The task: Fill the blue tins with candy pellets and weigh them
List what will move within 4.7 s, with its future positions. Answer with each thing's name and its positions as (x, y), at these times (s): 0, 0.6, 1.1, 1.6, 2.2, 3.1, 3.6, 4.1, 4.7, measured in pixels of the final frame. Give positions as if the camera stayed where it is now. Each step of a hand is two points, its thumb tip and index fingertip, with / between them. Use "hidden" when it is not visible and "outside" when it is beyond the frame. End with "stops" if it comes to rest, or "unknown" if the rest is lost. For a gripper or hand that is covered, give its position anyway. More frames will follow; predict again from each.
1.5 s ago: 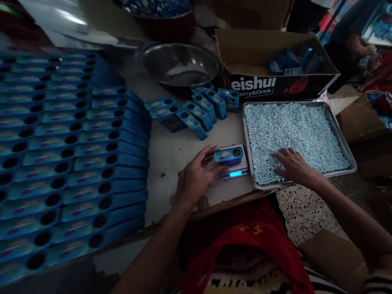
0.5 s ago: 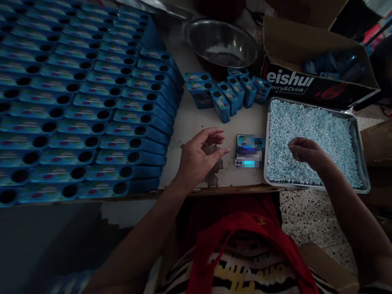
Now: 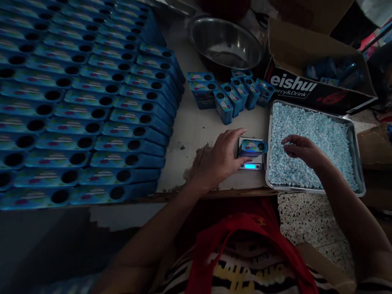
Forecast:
blue candy tin: (252, 147) (269, 143) (269, 140) (258, 141) outside hidden hidden hidden hidden
blue candy tin: (224, 107) (224, 107) (224, 107) (224, 107) (224, 105) (252, 152) (256, 147) stops
steel bowl: (225, 45) (225, 45) (225, 45) (225, 45) (225, 45) (228, 47) (209, 11) (304, 51) (294, 63)
left hand: (246, 157)/(245, 131) (260, 149)/(272, 145) (262, 143)/(264, 135) (258, 147)/(253, 135) (162, 3)/outside (204, 47)/(192, 22) outside (304, 41)/(293, 37) (208, 93)/(205, 72)
right hand: (282, 147)/(283, 144) (291, 141)/(285, 142) (279, 145)/(277, 141) (276, 140)/(268, 134) (236, 104)/(225, 102) (255, 160)/(259, 154) (264, 160)/(267, 156) (271, 166)/(272, 162) (284, 155)/(286, 140)

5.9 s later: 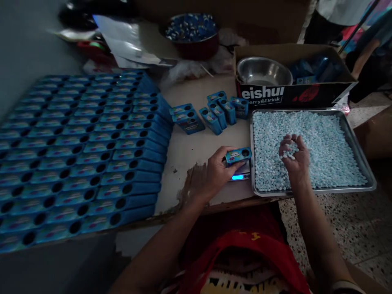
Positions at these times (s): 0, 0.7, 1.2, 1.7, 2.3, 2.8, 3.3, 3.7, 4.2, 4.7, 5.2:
blue candy tin: (238, 156) (274, 149) (262, 146) (232, 156) (233, 157) (233, 157) (233, 157) (233, 157) (233, 157) (236, 157) (165, 62)
handful of candy pellets: (290, 149) (300, 141) (311, 140) (301, 152) hidden hidden hidden hidden hidden hidden hidden
left hand: (242, 160)/(237, 151) (275, 156)/(274, 144) (269, 154)/(261, 142) (236, 162)/(231, 152) (206, 175)/(205, 170) (196, 183)/(199, 183) (199, 192)/(202, 188) (204, 189)/(204, 177) (209, 188)/(207, 176) (232, 165)/(231, 147) (163, 74)/(170, 54)
right hand: (298, 132)/(297, 138) (313, 114)/(305, 129) (325, 130)/(320, 132) (296, 143)/(302, 140) (236, 168)/(241, 174) (240, 161)/(243, 161) (274, 158)/(280, 153) (275, 162)/(279, 158) (275, 159)/(273, 157) (251, 143)/(249, 143) (245, 139)/(248, 143)

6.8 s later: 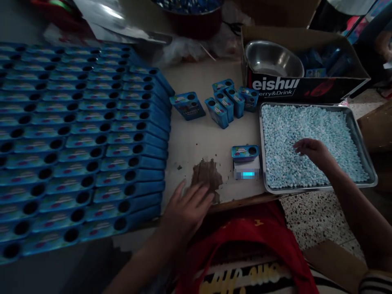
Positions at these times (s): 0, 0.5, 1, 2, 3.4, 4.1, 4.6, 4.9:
blue candy tin: (245, 153) (245, 153) (243, 152) (276, 141) (244, 153) stops
handful of candy pellets: hidden hidden (312, 145) (310, 129) hidden hidden (310, 146) (299, 144)
left hand: (205, 202)/(218, 197) (206, 188)/(217, 183) (239, 160)/(233, 145) (280, 148)/(280, 135) (243, 159)/(241, 149) (231, 159)/(225, 145) (221, 164)/(215, 151) (226, 162)/(220, 149)
right hand: (298, 148)/(295, 147) (271, 134)/(269, 130) (305, 134)/(301, 144) (332, 99)/(314, 121) (295, 151)/(291, 153) (286, 158)/(285, 150) (305, 134)/(302, 144) (298, 129)/(294, 140)

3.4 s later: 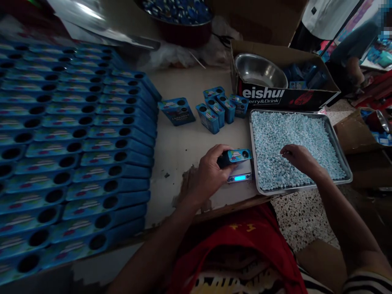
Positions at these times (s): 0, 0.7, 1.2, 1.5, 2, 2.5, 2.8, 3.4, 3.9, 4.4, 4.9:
blue candy tin: (236, 157) (239, 157) (239, 157) (239, 157) (239, 157) (239, 157) (238, 157) (269, 148) (272, 146) (243, 153) (238, 157)
handful of candy pellets: hidden hidden (297, 149) (287, 147) hidden hidden hidden (300, 145) (298, 141) (297, 143) (290, 139)
left hand: (236, 163)/(234, 153) (224, 163)/(218, 150) (215, 168)/(208, 156) (220, 166)/(214, 154) (223, 165)/(218, 152) (219, 166)/(214, 152) (234, 165)/(226, 145) (271, 154)/(269, 143) (278, 152)/(274, 141) (248, 158)/(238, 149) (232, 167)/(222, 151)
right hand: (284, 154)/(280, 156) (276, 161)/(275, 154) (292, 138)/(290, 148) (286, 134)/(282, 144) (274, 153)/(271, 154) (248, 150)/(243, 152) (255, 149)/(253, 147) (304, 129)/(296, 141) (319, 120)/(302, 132) (298, 134)/(297, 135) (289, 133)/(291, 132)

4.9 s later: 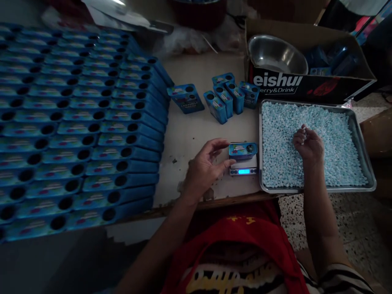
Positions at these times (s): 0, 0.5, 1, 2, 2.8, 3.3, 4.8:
blue candy tin: (243, 150) (243, 150) (243, 150) (248, 146) (258, 130) (247, 156) (244, 152)
handful of candy pellets: (303, 135) (307, 135) (307, 134) hidden (283, 140) hidden hidden
left hand: (235, 160)/(226, 143) (217, 155)/(212, 147) (208, 156)/(203, 145) (246, 149)/(243, 139) (254, 137)/(244, 124) (233, 162)/(222, 142) (241, 149)/(240, 148)
right hand: (303, 128)/(305, 127) (311, 129)/(312, 127) (310, 125)/(312, 124) (279, 135)/(279, 131) (283, 133)/(282, 132) (257, 145)/(260, 148) (278, 145)/(277, 141)

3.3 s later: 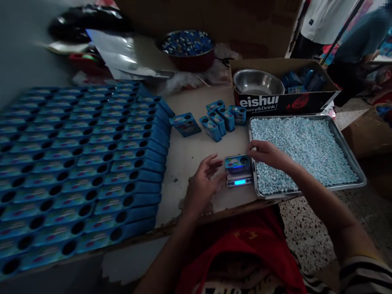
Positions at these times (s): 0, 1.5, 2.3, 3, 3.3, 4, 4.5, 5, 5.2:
blue candy tin: (238, 165) (237, 162) (174, 92) hidden hidden hidden hidden hidden hidden
blue candy tin: (186, 124) (186, 124) (186, 124) (183, 133) (223, 162) (234, 163) stops
left hand: (228, 172)/(217, 156) (233, 160)/(232, 159) (178, 97)/(180, 81) (167, 98)/(169, 93) (164, 95)/(157, 87) (200, 183)/(213, 179) (198, 177)/(203, 173) (211, 174)/(213, 158) (210, 177)/(211, 160)
right hand: (245, 154)/(249, 157) (264, 152)/(264, 149) (244, 137)/(241, 138) (190, 130)/(195, 134) (227, 162)/(230, 167) (281, 145)/(283, 135) (277, 144)/(280, 145) (284, 142)/(287, 145) (267, 151)/(271, 152)

